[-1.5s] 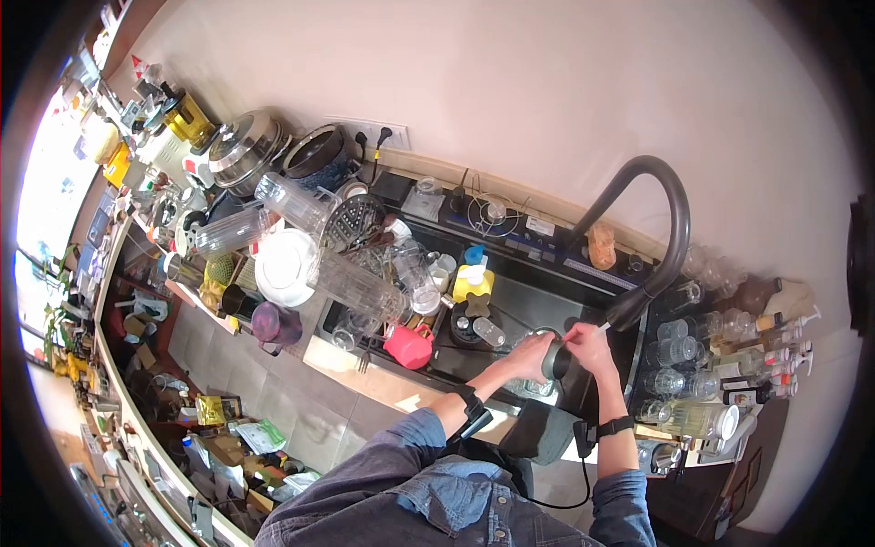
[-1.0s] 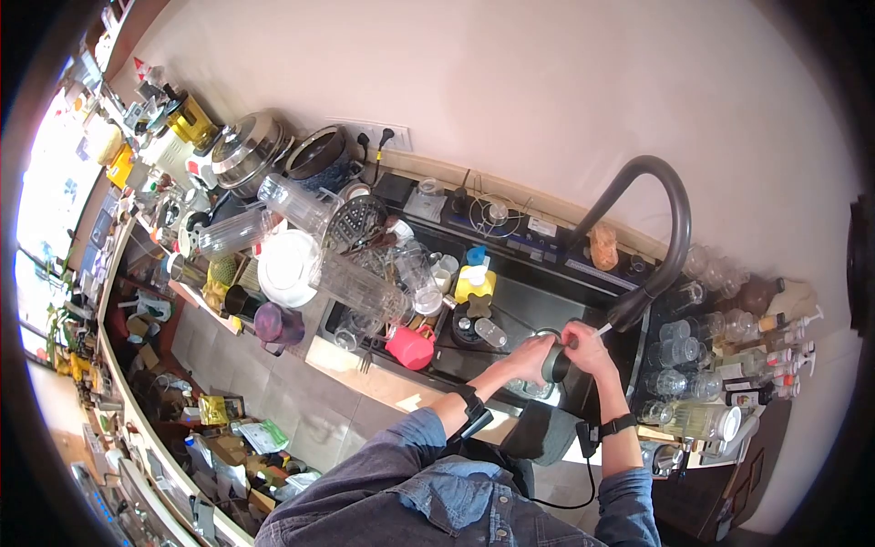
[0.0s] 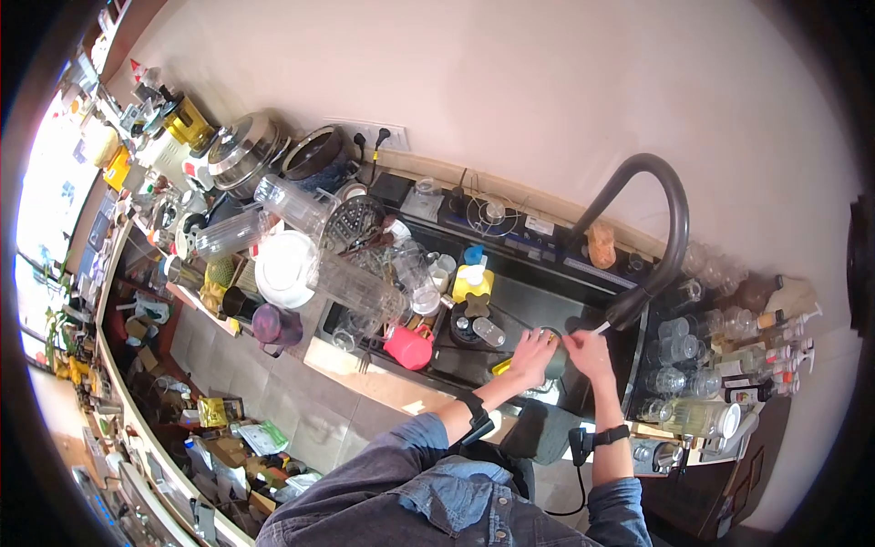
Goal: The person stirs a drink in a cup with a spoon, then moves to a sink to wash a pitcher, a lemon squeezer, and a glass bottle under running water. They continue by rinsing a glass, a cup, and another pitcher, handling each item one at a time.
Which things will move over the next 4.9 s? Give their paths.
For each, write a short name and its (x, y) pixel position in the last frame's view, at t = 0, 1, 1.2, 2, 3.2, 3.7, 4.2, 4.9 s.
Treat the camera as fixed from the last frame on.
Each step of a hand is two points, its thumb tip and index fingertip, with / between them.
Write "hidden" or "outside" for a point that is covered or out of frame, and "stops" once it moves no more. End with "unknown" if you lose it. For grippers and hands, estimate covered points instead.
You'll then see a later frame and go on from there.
green metal milk pitcher: (552, 358) (524, 353) (522, 352) (544, 348) (550, 354) (549, 356) (564, 354) (578, 347)
left hand: (539, 374)/(552, 341) (541, 358)/(546, 340) (541, 355)/(545, 338) (546, 370)/(531, 333) (545, 379)/(542, 340) (547, 379)/(538, 341) (564, 374)/(555, 339) (575, 371)/(582, 332)
right hand: (569, 338)/(572, 340) (564, 341)/(563, 344) (561, 344)/(558, 352) (558, 339)/(560, 337) (572, 349)/(571, 356) (572, 346)/(565, 352) (579, 342)/(578, 348) (608, 342)/(610, 332)

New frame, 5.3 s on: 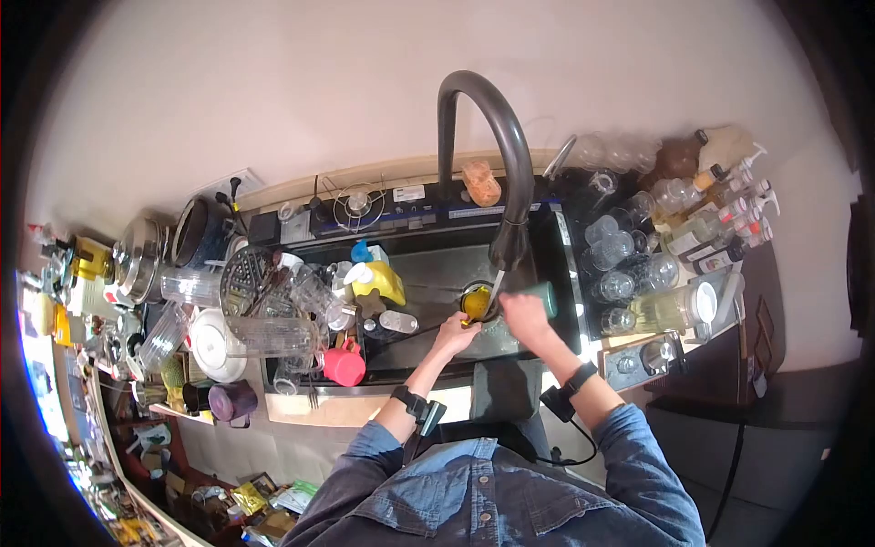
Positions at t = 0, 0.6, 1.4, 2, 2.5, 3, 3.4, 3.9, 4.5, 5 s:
green metal milk pitcher: (530, 302) (491, 345) (437, 369) (455, 355) (477, 316) (468, 308) (457, 332) (455, 325) (508, 339) (504, 342)
orange sponge: (480, 183) (480, 183) (480, 183) (480, 183) (480, 183) (480, 183) (476, 179) (540, 274) hidden hidden
left hand: (482, 325)/(467, 316) (494, 371)/(477, 321) (436, 400)/(412, 338) (459, 387)/(432, 326) (454, 297)/(482, 299) (440, 297)/(466, 297) (439, 316)/(454, 317) (480, 330)/(438, 318) (508, 321)/(489, 328) (502, 325)/(479, 327)
right hand: (509, 313)/(509, 305) (525, 350)/(540, 349) (485, 375)/(492, 366) (498, 359)/(504, 359) (506, 332)/(511, 322) (487, 291)/(483, 256) (477, 202)/(478, 176) (551, 285)/(550, 267) (523, 368)/(516, 353) (488, 356)/(481, 338)

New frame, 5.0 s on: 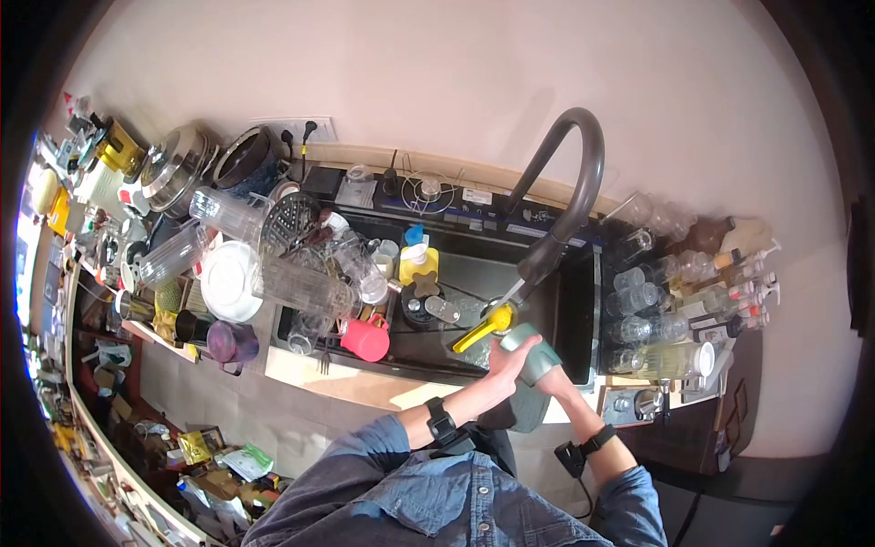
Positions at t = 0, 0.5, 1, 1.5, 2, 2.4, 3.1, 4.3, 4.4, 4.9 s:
green metal milk pitcher: (532, 354) (544, 366) (552, 364) (534, 370) (535, 361) (539, 360) (485, 332) (479, 312) (487, 313) (500, 327)
orange sponge: hidden hidden hidden hidden hidden hidden (574, 298) (547, 213) stops
left hand: (538, 337)/(510, 336) (552, 331)/(542, 345) (540, 336)/(548, 343) (544, 349)/(532, 351) (543, 343)/(534, 338) (542, 343)/(535, 339) (463, 321)/(480, 324) (474, 316)/(463, 314) (495, 324)/(463, 308) (508, 321)/(478, 310)
right hand: (522, 361)/(518, 344) (532, 384)/(525, 364) (560, 355)/(549, 345) (526, 376)/(522, 359) (523, 371)/(519, 354) (530, 366)/(528, 348) (589, 301)/(583, 296) (493, 288)/(499, 300) (499, 287)/(505, 302) (474, 303)/(483, 300)

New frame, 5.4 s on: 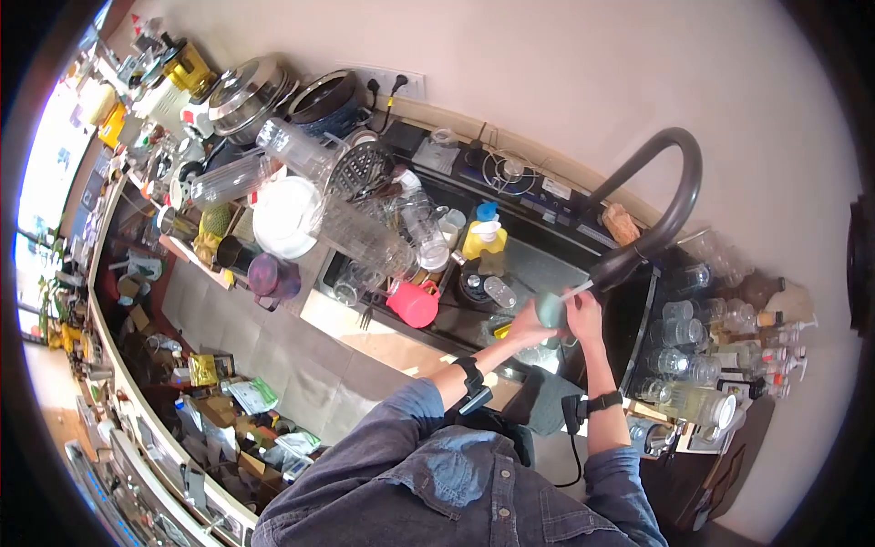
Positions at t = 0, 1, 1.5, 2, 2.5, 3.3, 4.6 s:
green metal milk pitcher: (551, 312) (532, 318) (564, 319) (548, 324) (545, 338) (370, 302) (314, 272)
left hand: (563, 331)/(540, 297) (532, 294)/(554, 316) (562, 301)/(548, 305) (533, 308)/(552, 329) (531, 318)/(528, 344) (391, 326)/(369, 269) (311, 279)/(299, 239)
right hand: (572, 290)/(569, 294) (556, 291)/(543, 293) (577, 323)/(573, 322) (575, 304)/(575, 313) (543, 347)/(550, 345) (510, 377)/(519, 358) (643, 429)/(641, 432)

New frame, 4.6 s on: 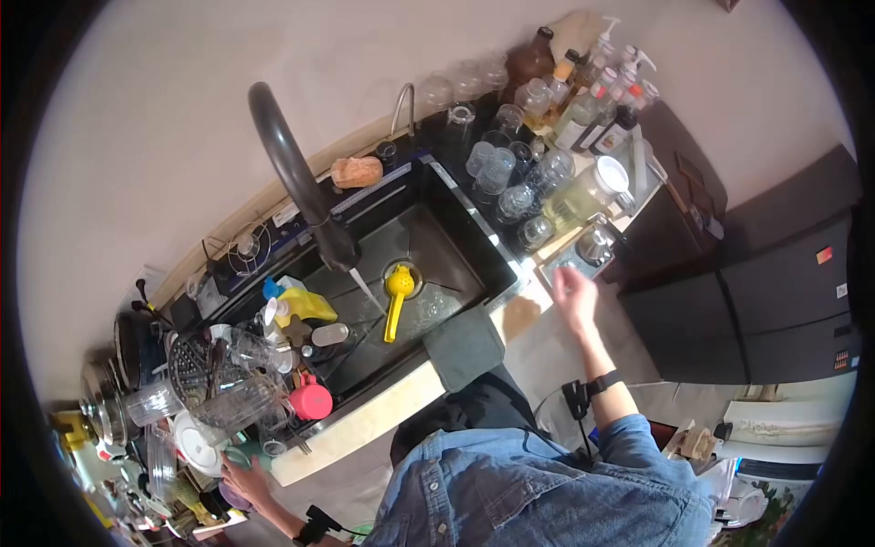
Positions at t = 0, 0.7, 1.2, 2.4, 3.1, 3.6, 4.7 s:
tall glass pitcher: (577, 198) (577, 198) (585, 203) (388, 305) (374, 301) (376, 331) (380, 350)
round white and steel lid: (610, 175) (610, 175) (616, 181) (407, 275) (445, 279) (441, 298) (441, 298)
yellow and green lemon squeezer: (398, 290) (398, 290) (398, 290) (398, 290) (398, 290) (398, 295) (380, 285)
left hand: (253, 462)/(217, 451) (355, 328)/(354, 324) (364, 275)/(373, 276) (411, 318)/(373, 291) (399, 321)/(358, 308) (389, 352)/(359, 327) (377, 375)/(364, 368)
right hand: (558, 272)/(560, 275) (606, 230)/(619, 220) (643, 182)/(629, 204) (415, 281)/(406, 265) (425, 277)/(421, 266) (406, 292)/(389, 291) (372, 294)/(368, 272)

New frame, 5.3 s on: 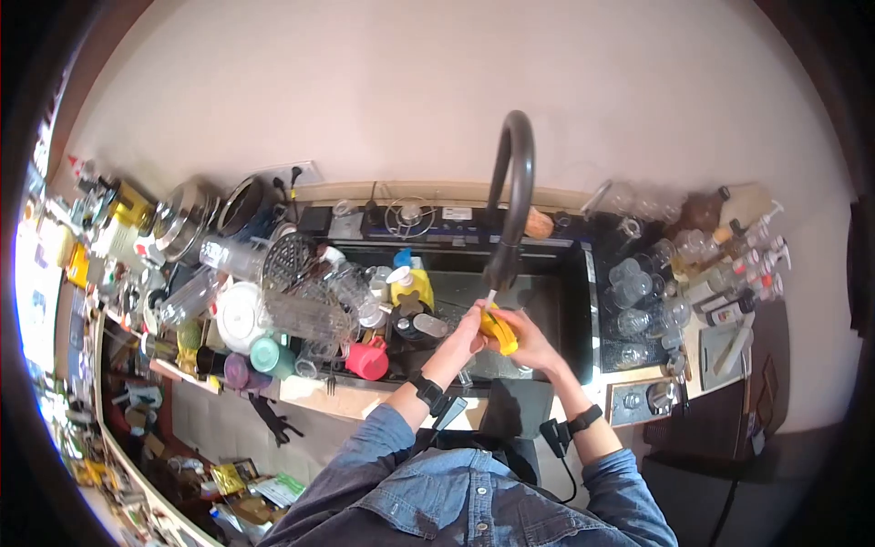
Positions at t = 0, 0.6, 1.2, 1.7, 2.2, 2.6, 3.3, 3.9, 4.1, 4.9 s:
yellow and green lemon squeezer: (496, 330) (504, 312) (496, 326) (500, 336) (493, 329) (493, 319) (496, 319) (493, 322) (492, 316) (494, 302)
left hand: (483, 298)/(493, 305) (485, 304)/(490, 312) (494, 311)/(499, 316) (501, 317)/(509, 328) (486, 312)/(500, 321) (477, 306)/(494, 308) (479, 308)/(495, 317) (480, 300)/(492, 307) (487, 301)/(493, 308) (496, 291)/(503, 297)
right hand: (494, 346)/(493, 317) (540, 289)/(538, 289) (506, 313)/(516, 301) (507, 294)/(517, 303) (499, 303)/(511, 299) (502, 331)/(499, 332) (513, 311)/(516, 302) (502, 321)/(505, 316) (494, 324)/(487, 318) (492, 314)/(495, 309)

